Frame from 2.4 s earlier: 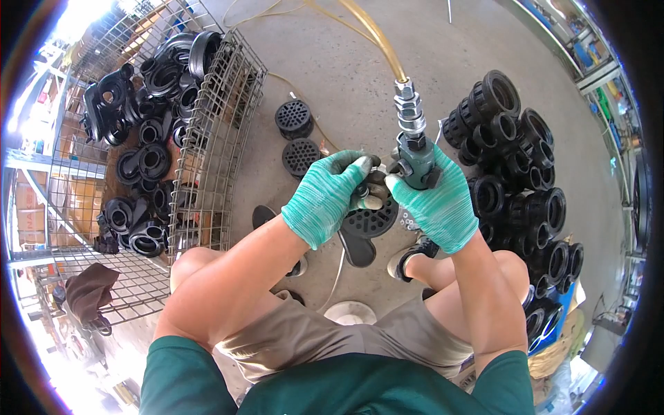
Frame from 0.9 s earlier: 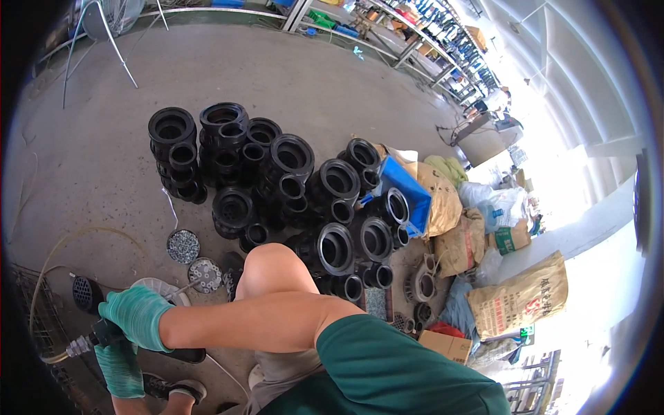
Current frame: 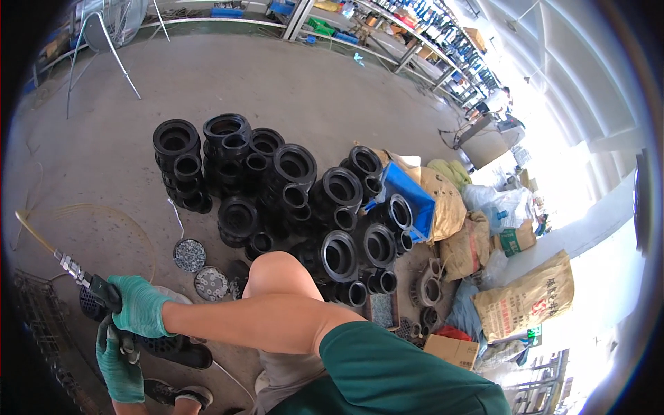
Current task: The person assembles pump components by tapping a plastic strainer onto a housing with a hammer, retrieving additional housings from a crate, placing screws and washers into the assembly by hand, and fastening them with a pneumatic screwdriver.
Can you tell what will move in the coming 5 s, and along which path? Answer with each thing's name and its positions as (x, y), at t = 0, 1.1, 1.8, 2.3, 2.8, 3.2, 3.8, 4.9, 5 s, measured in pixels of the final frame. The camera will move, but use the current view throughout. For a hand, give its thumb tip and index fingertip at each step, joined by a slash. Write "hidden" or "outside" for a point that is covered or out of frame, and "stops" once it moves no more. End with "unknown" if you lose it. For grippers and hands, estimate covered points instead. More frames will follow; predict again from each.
pneumatic screwdriver: (109, 297) (112, 298) (115, 300) (116, 301) (133, 305) (140, 309) (155, 246) (157, 242) (155, 250)
silver screw with washer: hidden hidden hidden hidden hidden (130, 323) (136, 325) (152, 325) (160, 322)
left hand: (107, 324)/(113, 313) (109, 325)/(117, 325) (110, 329)/(113, 334) (112, 327)/(113, 321) (119, 318)/(126, 318) (132, 330)/(127, 318) (137, 329)/(139, 323) (156, 330)/(151, 319) (165, 329)/(160, 321)
right hand: (122, 317)/(113, 299) (119, 323)/(114, 306) (116, 325)/(111, 308) (123, 330)/(116, 317) (134, 331)/(127, 311) (129, 324)/(126, 316) (136, 229)/(135, 225) (139, 222)/(142, 215) (136, 232)/(140, 220)

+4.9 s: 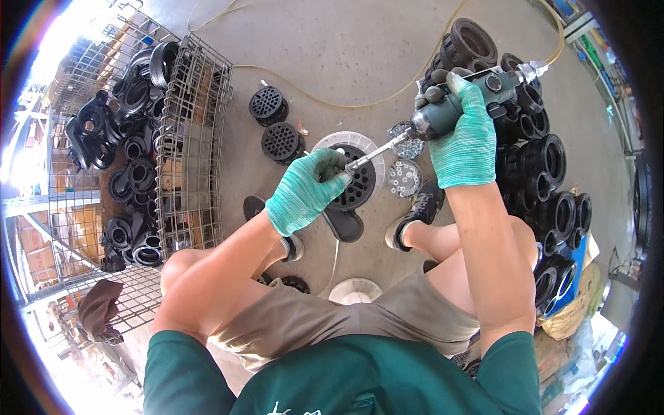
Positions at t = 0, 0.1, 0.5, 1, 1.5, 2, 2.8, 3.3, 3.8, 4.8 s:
pneumatic screwdriver: (451, 111) (447, 116) (430, 139) (422, 155) (396, 170) (382, 172) (351, 161) (365, 144) (359, 148) (360, 141)
silver screw with washer: (348, 168) (353, 172) (366, 186) (368, 189) hidden hidden hidden hidden hidden hidden
left hand: (349, 176)/(350, 162) (352, 181)/(351, 170) (365, 190)/(362, 180) (364, 191)/(359, 182) (365, 199)/(358, 178) (364, 197)/(359, 180) (322, 137)/(333, 135) (335, 165)/(342, 134) (334, 169)/(344, 137) (329, 155)/(323, 117)
right hand: (450, 78)/(453, 76) (444, 84)/(451, 78) (402, 134)/(410, 112) (383, 161)/(392, 133) (361, 182)/(363, 160) (355, 187)/(350, 167) (339, 176)/(338, 144) (344, 162)/(349, 138) (347, 169)/(346, 140) (340, 169)/(341, 142)

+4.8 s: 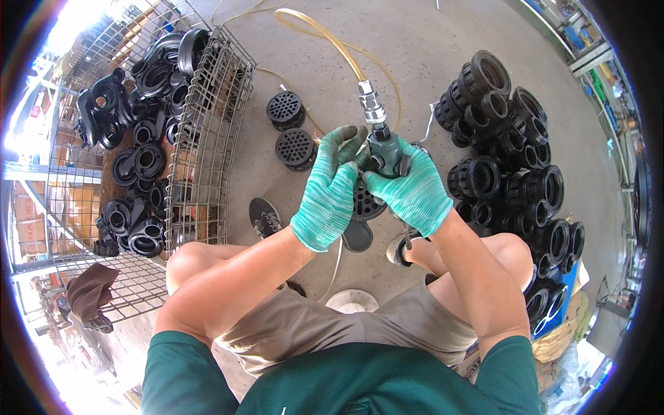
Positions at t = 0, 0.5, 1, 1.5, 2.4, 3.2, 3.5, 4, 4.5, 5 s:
pneumatic screwdriver: (386, 155) (383, 156) (388, 156) (403, 163) (455, 125) (444, 123) (442, 122) (406, 141) (394, 152) (359, 189)
silver screw with washer: hidden hidden hidden (368, 165) (341, 182) (341, 192) (338, 187) (338, 199) (341, 201) hidden
left hand: (360, 164)/(354, 127) (359, 169)/(357, 137) (359, 163)/(360, 139) (362, 168)/(367, 163) (343, 185)/(342, 176) (342, 195)/(345, 193) (341, 188)/(343, 182) (336, 203)/(340, 191) (340, 202)/(339, 192) (344, 187)/(354, 172)
right hand: (365, 179)/(368, 154) (363, 181)/(364, 159) (365, 178)/(369, 160) (377, 169)/(377, 153) (462, 87)/(458, 88) (452, 85)/(444, 88) (450, 88)/(440, 89) (391, 132)/(399, 113) (368, 157)/(374, 132) (329, 207)/(325, 181)

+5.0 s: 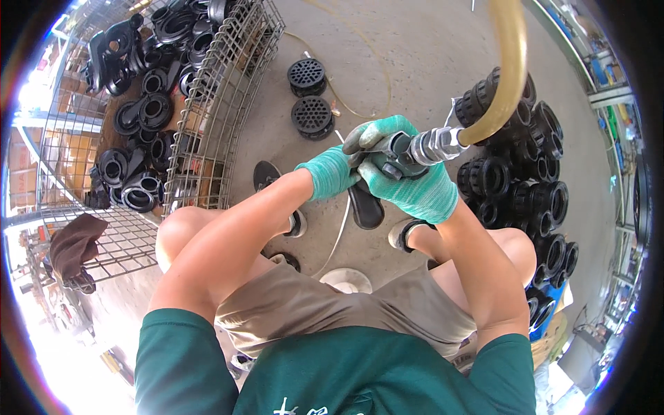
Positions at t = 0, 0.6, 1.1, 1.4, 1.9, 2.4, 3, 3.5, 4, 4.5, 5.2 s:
pneumatic screwdriver: (396, 159) (402, 149) (427, 133) (436, 136) (451, 131) (481, 124) (494, 123) (488, 123) (487, 127) (478, 128) (446, 131)
left hand: (363, 161)/(374, 147) (361, 173)/(365, 160) (362, 178)/(368, 162) (361, 171)/(370, 160) (355, 160)/(364, 154) (362, 156)/(368, 147) (368, 155)/(371, 143) (367, 152)/(372, 147) (370, 158)/(373, 143) (361, 157)/(365, 147) (357, 172)/(359, 160)
right hand: (362, 173)/(362, 144) (378, 155)/(381, 129) (397, 138)/(405, 110) (405, 142)/(413, 113) (426, 131)/(435, 105) (484, 104)/(488, 90) (507, 98)/(505, 96) (499, 96)/(493, 94) (495, 106)/(497, 94) (484, 105)/(487, 93) (434, 119)/(445, 102)

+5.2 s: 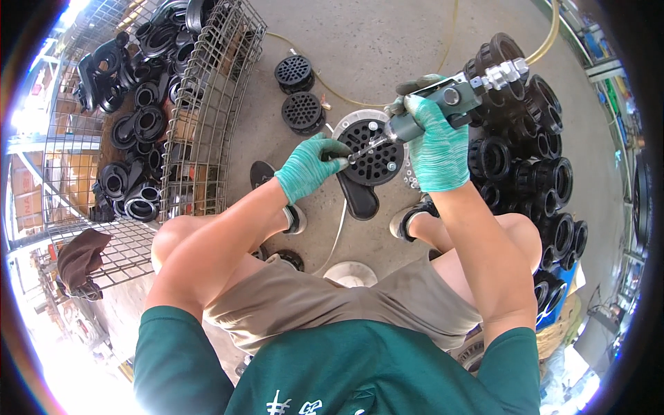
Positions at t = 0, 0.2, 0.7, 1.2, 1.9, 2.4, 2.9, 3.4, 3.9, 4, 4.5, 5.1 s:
pneumatic screwdriver: (427, 112) (415, 114) (373, 138) (355, 145) (363, 144) (364, 137) (418, 84) (409, 91) (407, 90) (406, 90) (409, 86) (437, 147)
left hand: (346, 164)/(348, 151) (346, 166)/(350, 154) (349, 155)/(352, 136) (351, 145)/(361, 128) (368, 171)/(365, 130) (361, 172)/(360, 147) (352, 162)/(353, 152) (353, 163)/(350, 152) stops
right hand: (412, 101)/(423, 82) (396, 110)/(406, 89) (339, 150)/(342, 123) (330, 163)/(326, 146) (339, 164)/(336, 146) (337, 161)/(332, 140) (389, 83)/(390, 64) (382, 99)/(384, 84) (377, 100)/(378, 82) (377, 101)/(377, 83) (377, 99)/(375, 74) (403, 154)/(407, 131)

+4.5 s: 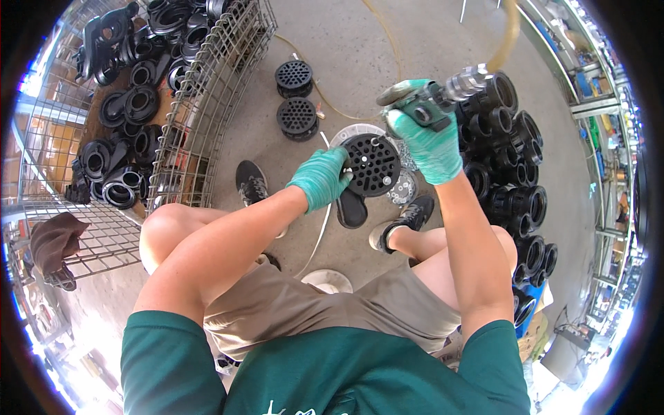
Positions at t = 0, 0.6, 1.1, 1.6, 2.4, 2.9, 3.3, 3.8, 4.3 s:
pneumatic screwdriver: (423, 109) (439, 167) (438, 171) (431, 174) (427, 113) (423, 112) (479, 125) (493, 141) (474, 131)
left hand: (347, 172)/(342, 161) (345, 173)/(341, 162) (347, 173)/(342, 162) (346, 174)/(342, 162) (346, 174)/(343, 161) (347, 176)/(346, 162) (378, 184)/(382, 174) (373, 181)/(379, 171) (334, 175)/(343, 161)
right hand: (392, 116)/(394, 92) (407, 169)/(415, 149) (407, 173)/(416, 152) (400, 177)/(408, 157) (401, 110)/(404, 96) (394, 115)/(397, 91) (448, 122)/(457, 95) (463, 139)/(474, 109) (445, 132)/(452, 102)

